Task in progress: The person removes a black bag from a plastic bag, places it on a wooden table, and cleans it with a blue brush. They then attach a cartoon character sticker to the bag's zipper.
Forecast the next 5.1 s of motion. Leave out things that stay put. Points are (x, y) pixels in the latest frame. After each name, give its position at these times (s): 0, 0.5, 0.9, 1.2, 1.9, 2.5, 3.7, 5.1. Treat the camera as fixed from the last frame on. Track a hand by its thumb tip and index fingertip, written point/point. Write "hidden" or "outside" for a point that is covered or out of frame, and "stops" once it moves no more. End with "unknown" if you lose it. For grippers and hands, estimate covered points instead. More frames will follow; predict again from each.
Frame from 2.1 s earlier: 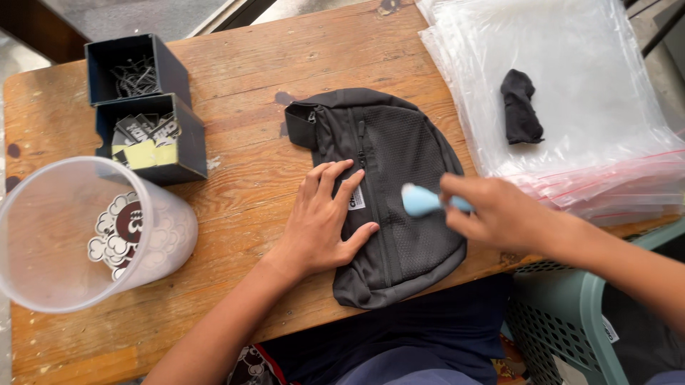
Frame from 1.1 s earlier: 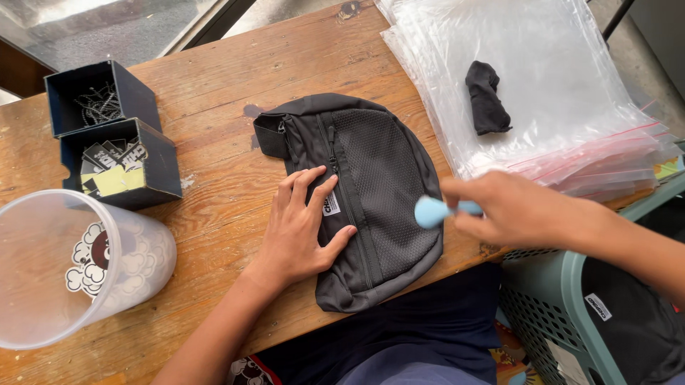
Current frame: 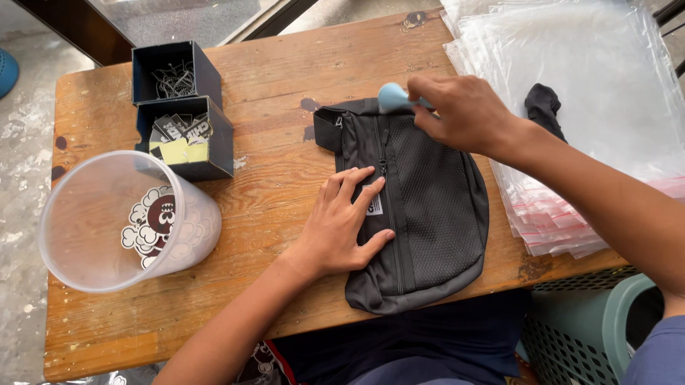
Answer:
black waist bag: (412, 203) (406, 203) (386, 166) (398, 132) (401, 186) stops
blue brush: (414, 101) (456, 251) (510, 126) (541, 22) (436, 89) (356, 102) (403, 237) (429, 256)
left hand: (389, 234)/(382, 181) (381, 220)/(383, 181) (316, 175)/(362, 179) (352, 204)/(346, 160) (345, 186)/(330, 193) (348, 190)/(334, 191) (349, 190)/(334, 195) (351, 192)/(333, 186)
right hand: (419, 110)/(410, 97) (485, 247)/(479, 245) (481, 161)/(516, 164) (488, 53)/(525, 55) (428, 107)/(450, 89) (361, 105)/(367, 97) (419, 235)/(409, 224) (431, 266)/(435, 256)

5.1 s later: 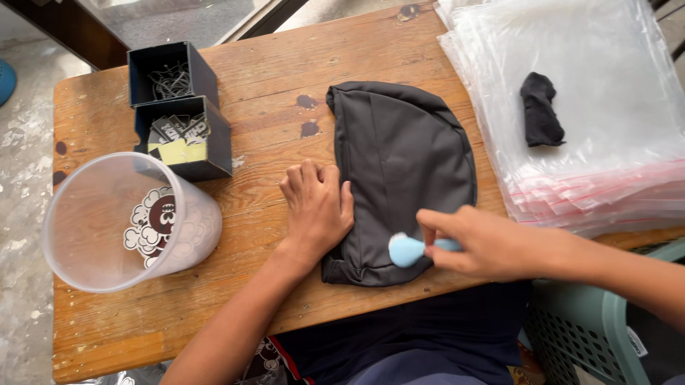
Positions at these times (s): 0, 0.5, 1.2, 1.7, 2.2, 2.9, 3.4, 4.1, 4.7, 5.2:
blue brush: (426, 248) (472, 129) (409, 102) (492, 159) (443, 280) (410, 265) (452, 156) (464, 122) (570, 170) (498, 102)
left hand: (347, 188)/(330, 182) (402, 142)/(408, 100) (403, 146)/(398, 121) (403, 146)/(399, 120) (402, 146)/(398, 120) (401, 149)/(398, 121) (396, 153)/(398, 119) (397, 156)/(399, 128) (423, 126)/(446, 93) (436, 134)/(466, 123)
right hand: (428, 257)/(432, 248) (478, 133)/(485, 125) (416, 107)/(412, 100) (494, 164)/(497, 157) (445, 289)/(441, 276) (421, 274)/(409, 261) (459, 163)/(455, 152) (464, 129)/(467, 120) (574, 179)/(585, 169) (499, 104)/(501, 98)

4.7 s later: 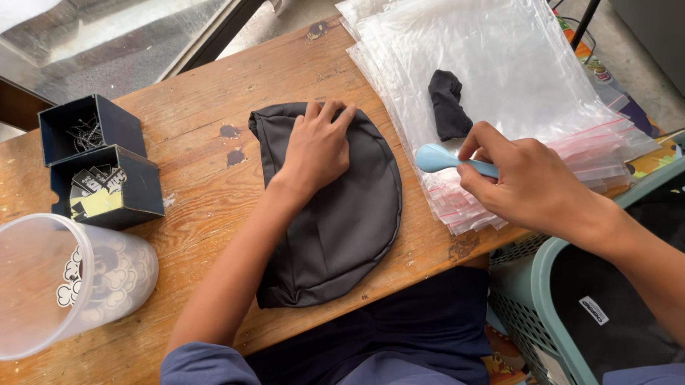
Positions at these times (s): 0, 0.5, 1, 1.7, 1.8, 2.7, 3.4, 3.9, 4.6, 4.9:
blue brush: (460, 164) (396, 108) (394, 128) (469, 229) (461, 224) (405, 274) (407, 271) (413, 247) (326, 203) (260, 213)
left hand: (338, 140)/(352, 106) (350, 145)/(374, 132) (355, 133)/(359, 138) (409, 238)/(372, 221) (380, 225)/(365, 232) (361, 201)/(353, 223) (367, 207)/(348, 222) (332, 241)/(323, 202) (254, 213)/(255, 185) (182, 211)/(187, 198)
right hand: (465, 171)/(473, 161) (397, 110)/(400, 103) (400, 133)/(402, 128) (472, 238)/(480, 230) (465, 233)/(470, 223) (410, 283)/(410, 272) (409, 284)/(413, 274) (422, 257)/(424, 245) (326, 221)/(333, 199) (261, 234)/(274, 213)

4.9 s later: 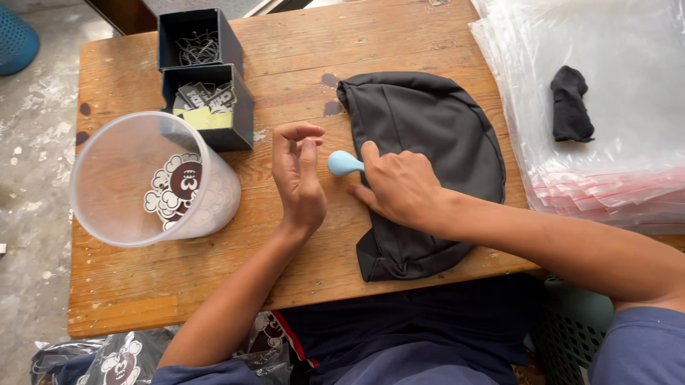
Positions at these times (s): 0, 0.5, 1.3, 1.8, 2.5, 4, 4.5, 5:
black waist bag: (423, 173) (425, 156) (409, 162) (402, 170) stops
blue brush: (360, 166) (381, 120) (552, 131) (619, 104) hidden hidden hidden (646, 130)
cartoon crossbones tag: hidden hidden hidden hidden hidden hidden (252, 90) (421, 137)
metal ball chain: hidden hidden hidden hidden hidden hidden outside (472, 127)
left hand: (307, 141)/(313, 130) (302, 148)/(316, 143) (408, 214)/(421, 196) (368, 185)/(379, 170) (128, 146)/(107, 107) outside (144, 162)/(56, 117) (423, 146)/(418, 130)
right hand: (353, 188)/(374, 169) (389, 151)/(398, 129) (544, 144)/(551, 143) (601, 117)/(626, 98) (195, 47)/(197, 50) (164, 164)/(161, 167) (278, 53)/(290, 64) (526, 109)/(541, 96)

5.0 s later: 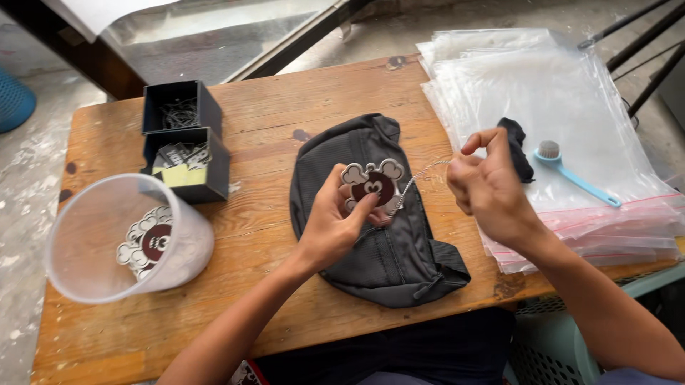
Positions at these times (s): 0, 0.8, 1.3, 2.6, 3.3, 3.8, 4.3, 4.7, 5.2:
cartoon crossbones tag: (372, 188) (370, 227) (374, 230) stops
metal ball chain: (415, 178) (404, 202) (397, 212) (391, 217) (392, 216) (393, 217) (391, 216) (392, 215) (393, 210)
left hand: (374, 195)/(370, 182) (364, 224)/(365, 197) (370, 227)/(372, 199) stops
right hand: (458, 162)/(468, 151) (409, 200)/(411, 199) (402, 210)/(392, 190) (394, 221)/(389, 197) (397, 223)/(397, 199) (395, 222)/(395, 200) (395, 222)/(395, 200) (395, 221)/(393, 205) (397, 203)/(394, 207)

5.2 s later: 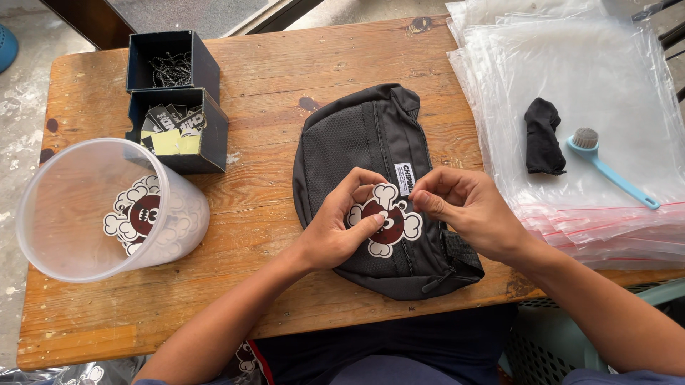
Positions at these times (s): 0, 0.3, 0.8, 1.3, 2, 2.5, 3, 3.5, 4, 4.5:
cartoon crossbones tag: (384, 220) (385, 220) (385, 221) (386, 222) (385, 222) (386, 222) (386, 222) (385, 224) (391, 241) (413, 248)
metal ball chain: (408, 198) (414, 205) (408, 204) (407, 205) (408, 206) (408, 207) (408, 206) (403, 209) (436, 228) (435, 244)
left hand: (381, 213)/(389, 184) (380, 214)/(388, 185) (382, 215)/(391, 185) (382, 215)/(393, 187) (382, 215)/(393, 186) (383, 216)/(393, 188) (383, 217)/(394, 188) (383, 221)/(395, 191) (387, 229)/(414, 209) (420, 266)/(455, 217)
right hand: (414, 190)/(409, 195) (427, 204)/(400, 203) (411, 209)/(409, 175) (410, 209)/(416, 181) (413, 211)/(410, 187) (415, 211)/(417, 183) (419, 207)/(418, 185) (412, 209)/(405, 202) (466, 205)/(466, 216) (452, 237)/(453, 239)

